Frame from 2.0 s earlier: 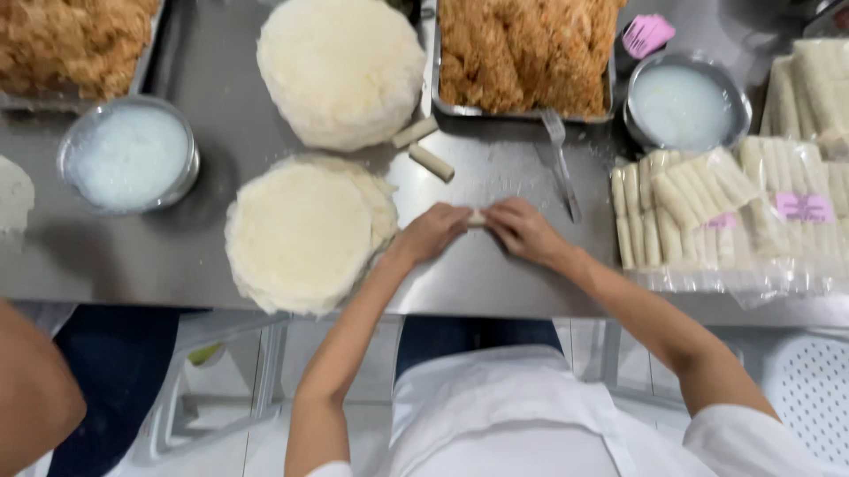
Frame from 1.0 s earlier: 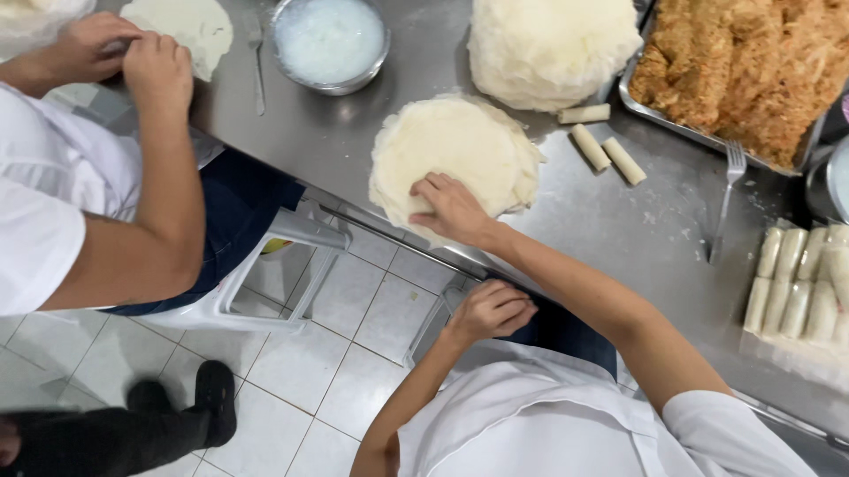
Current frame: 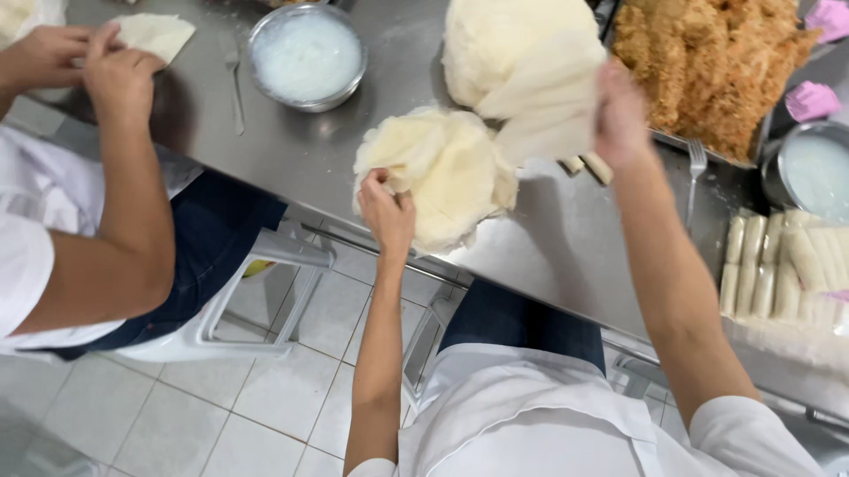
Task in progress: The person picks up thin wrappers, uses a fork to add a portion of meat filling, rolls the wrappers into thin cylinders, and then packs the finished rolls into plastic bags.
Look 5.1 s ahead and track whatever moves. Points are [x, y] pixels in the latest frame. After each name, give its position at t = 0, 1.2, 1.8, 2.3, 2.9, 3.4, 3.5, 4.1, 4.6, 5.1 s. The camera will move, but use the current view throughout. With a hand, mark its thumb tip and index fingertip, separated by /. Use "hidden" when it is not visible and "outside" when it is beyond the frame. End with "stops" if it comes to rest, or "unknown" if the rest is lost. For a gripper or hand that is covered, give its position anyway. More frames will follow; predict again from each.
metal fork: [694, 183] [729, 134] [700, 132] [626, 254] [608, 287] [606, 265] [625, 252] [710, 190] stops
thin spring roll wrapper: [550, 103] [578, 259] [578, 259] [578, 259] [578, 259] [578, 259] [578, 259] [587, 246] [578, 265] [578, 268]
left hand: [399, 189]/[385, 176] [564, 259]/[561, 242] [562, 255]/[560, 243] [570, 287]/[555, 223] [568, 315]/[551, 242] [563, 314]/[551, 241] [556, 325]/[550, 241] [570, 255]/[559, 248] [559, 296]/[565, 275] [544, 251]/[554, 244]
right hand: [602, 64]/[587, 58] [731, 163]/[738, 141] [706, 135]/[694, 130] [638, 265]/[625, 255] [627, 293]/[615, 286] [621, 280]/[609, 269] [635, 274]/[631, 263] [629, 229]/[625, 220] [582, 299]/[573, 282] [568, 303]/[559, 291]

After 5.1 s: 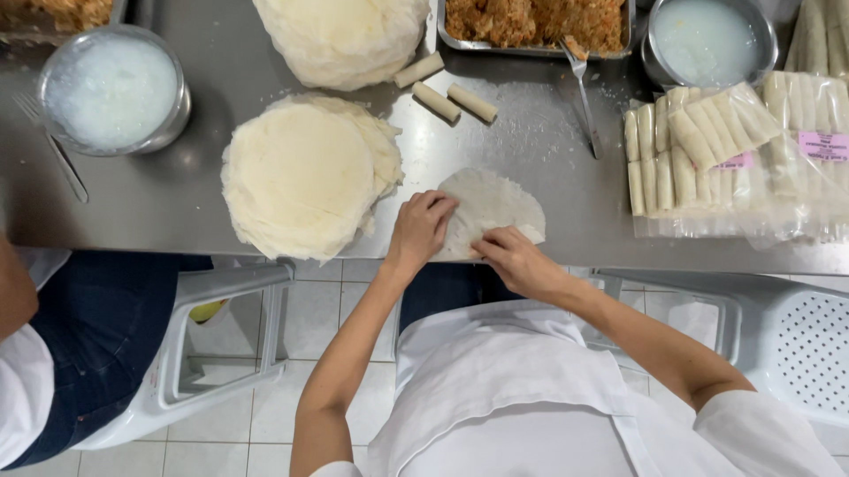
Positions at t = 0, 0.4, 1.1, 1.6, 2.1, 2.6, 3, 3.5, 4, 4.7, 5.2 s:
thin spring roll wrapper: [487, 217] [485, 216] [467, 209] [484, 205] [484, 208] [481, 211] [481, 213] [483, 205] [480, 199] [481, 176] [468, 177]
left hand: [449, 212]/[458, 201] [465, 248]/[463, 242] [436, 255]/[446, 240] [490, 243]/[492, 233] [483, 248]/[499, 232] [488, 250]/[500, 231] [486, 249]/[498, 230] [473, 221]/[467, 217] [482, 215]/[480, 200] [475, 176]/[478, 166] [464, 204]/[452, 161]
right hand: [487, 256]/[475, 248] [514, 233]/[510, 231] [498, 251]/[487, 237] [646, 35]/[679, 56] [522, 203]/[508, 184] [489, 195]/[473, 170] [471, 187]/[455, 164] [497, 222]/[491, 216] [491, 217]/[484, 203] [493, 164]/[484, 158] [482, 186]/[475, 170]

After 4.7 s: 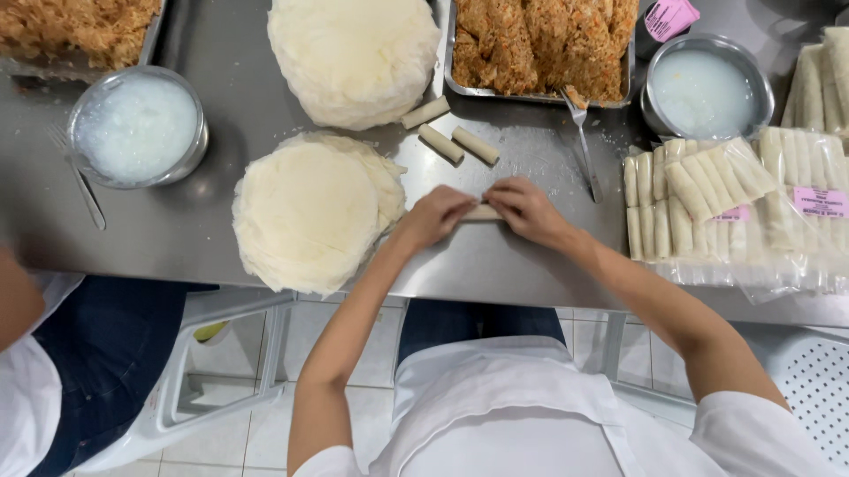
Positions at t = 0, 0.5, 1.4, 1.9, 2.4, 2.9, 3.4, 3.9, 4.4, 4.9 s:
metal fork: [584, 143] [584, 143] [584, 143] [584, 143] [584, 143] [584, 143] [584, 143] [579, 137] [607, 75] [582, 82]
thin spring roll wrapper: [480, 212] [468, 214] [462, 143] stops
thin spring roll wrapper: [313, 212] [313, 212] [313, 212] [313, 207] [315, 200] [503, 170] [483, 274] [489, 246] stops
left hand: [474, 212]/[478, 202] [463, 239]/[452, 197] [247, 251]/[238, 248] [282, 204]/[252, 198] [281, 173]/[269, 177] [275, 179]/[239, 170] [456, 249]/[451, 242] [495, 276]/[479, 229] [441, 246]/[425, 222] [440, 241]/[427, 227]
right hand: [492, 202]/[484, 196] [481, 223]/[475, 208] [275, 247]/[262, 228] [330, 169]/[342, 166] [314, 145]/[330, 134] [512, 139]/[509, 144] [517, 284]/[509, 262] [561, 173]/[575, 154] [637, 104]/[619, 103] [584, 86]/[569, 81]

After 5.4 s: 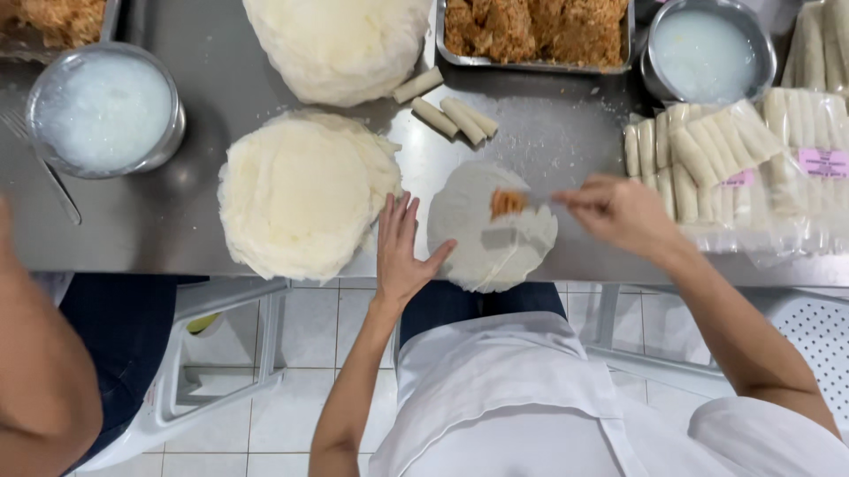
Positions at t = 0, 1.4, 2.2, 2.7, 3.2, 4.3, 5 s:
metal fork: [541, 199] [552, 151] [578, 109] stops
thin spring roll wrapper: [492, 227] [492, 227] [493, 215] [493, 209] [474, 207] [484, 205] [482, 215]
left hand: [454, 241]/[416, 198] [466, 296]/[457, 214] [481, 253]/[482, 229] [490, 239]/[493, 218] [437, 245]/[446, 232] [480, 247]/[492, 230] [482, 247]/[493, 231]
right hand: [569, 211]/[554, 201] [570, 175]/[559, 161] [491, 255]/[478, 241] [524, 240]/[513, 231] [506, 247]/[494, 238] [517, 186]/[508, 161] [481, 204]/[462, 181]

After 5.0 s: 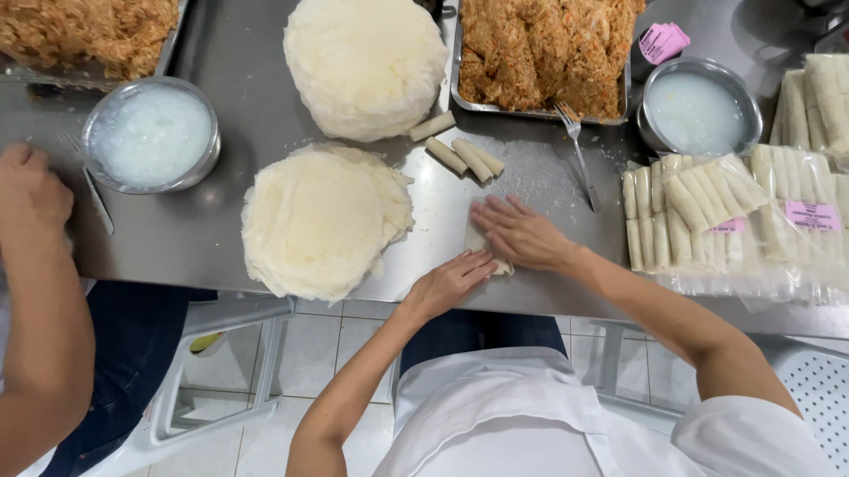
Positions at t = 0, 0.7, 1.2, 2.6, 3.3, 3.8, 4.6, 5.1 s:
thin spring roll wrapper: [487, 246] [488, 238] [490, 235] [485, 237] [417, 169] stops
thin spring roll wrapper: hidden hidden [320, 219] [320, 219] [320, 219] [321, 222] [328, 215] [342, 206]
left hand: [485, 277]/[497, 263] [478, 254]/[472, 250] [483, 226]/[481, 220] [479, 244]/[484, 224] [383, 301]/[379, 293] [235, 276]/[236, 271] [273, 203]/[276, 187] [268, 172]/[263, 172]
right hand: [486, 237]/[469, 215] [499, 256]/[492, 249] [500, 229]/[496, 223] [501, 243]/[496, 233] [370, 197]/[366, 180] [284, 235]/[283, 237] [325, 171]/[331, 171] [359, 169]/[373, 159]

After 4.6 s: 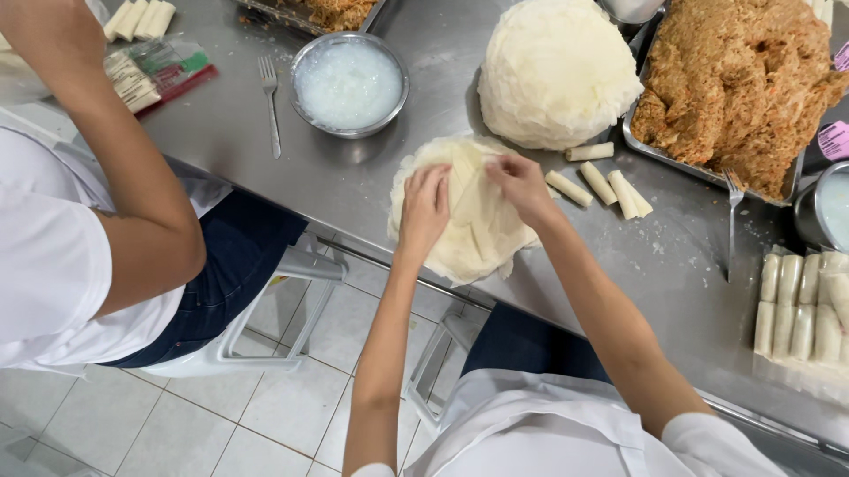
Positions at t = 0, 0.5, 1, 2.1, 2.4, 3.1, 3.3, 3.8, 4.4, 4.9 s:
metal fork: [732, 223] [732, 223] [732, 223] [726, 217] [754, 180] [732, 172] [730, 164] [705, 146] [738, 156] [647, 329]
thin spring roll wrapper: [471, 205] [484, 201] [636, 313] [636, 294] [628, 297] stops
left hand: [446, 179]/[451, 166] [442, 149]/[431, 148] [604, 273]/[570, 183] [646, 375]/[656, 350] [597, 381]/[623, 357] [590, 284]/[590, 272] [591, 285]/[589, 274] [583, 281]/[583, 273] [584, 278]/[583, 271] [599, 323]/[601, 297]
right hand: [487, 165]/[488, 166] [526, 172]/[535, 167] [629, 279]/[624, 258] [718, 247]/[741, 225] [769, 194]/[764, 179] [751, 193]/[734, 170] [754, 191]/[741, 166] [743, 158]/[710, 150] [750, 161]/[733, 152] [668, 349]/[650, 332]

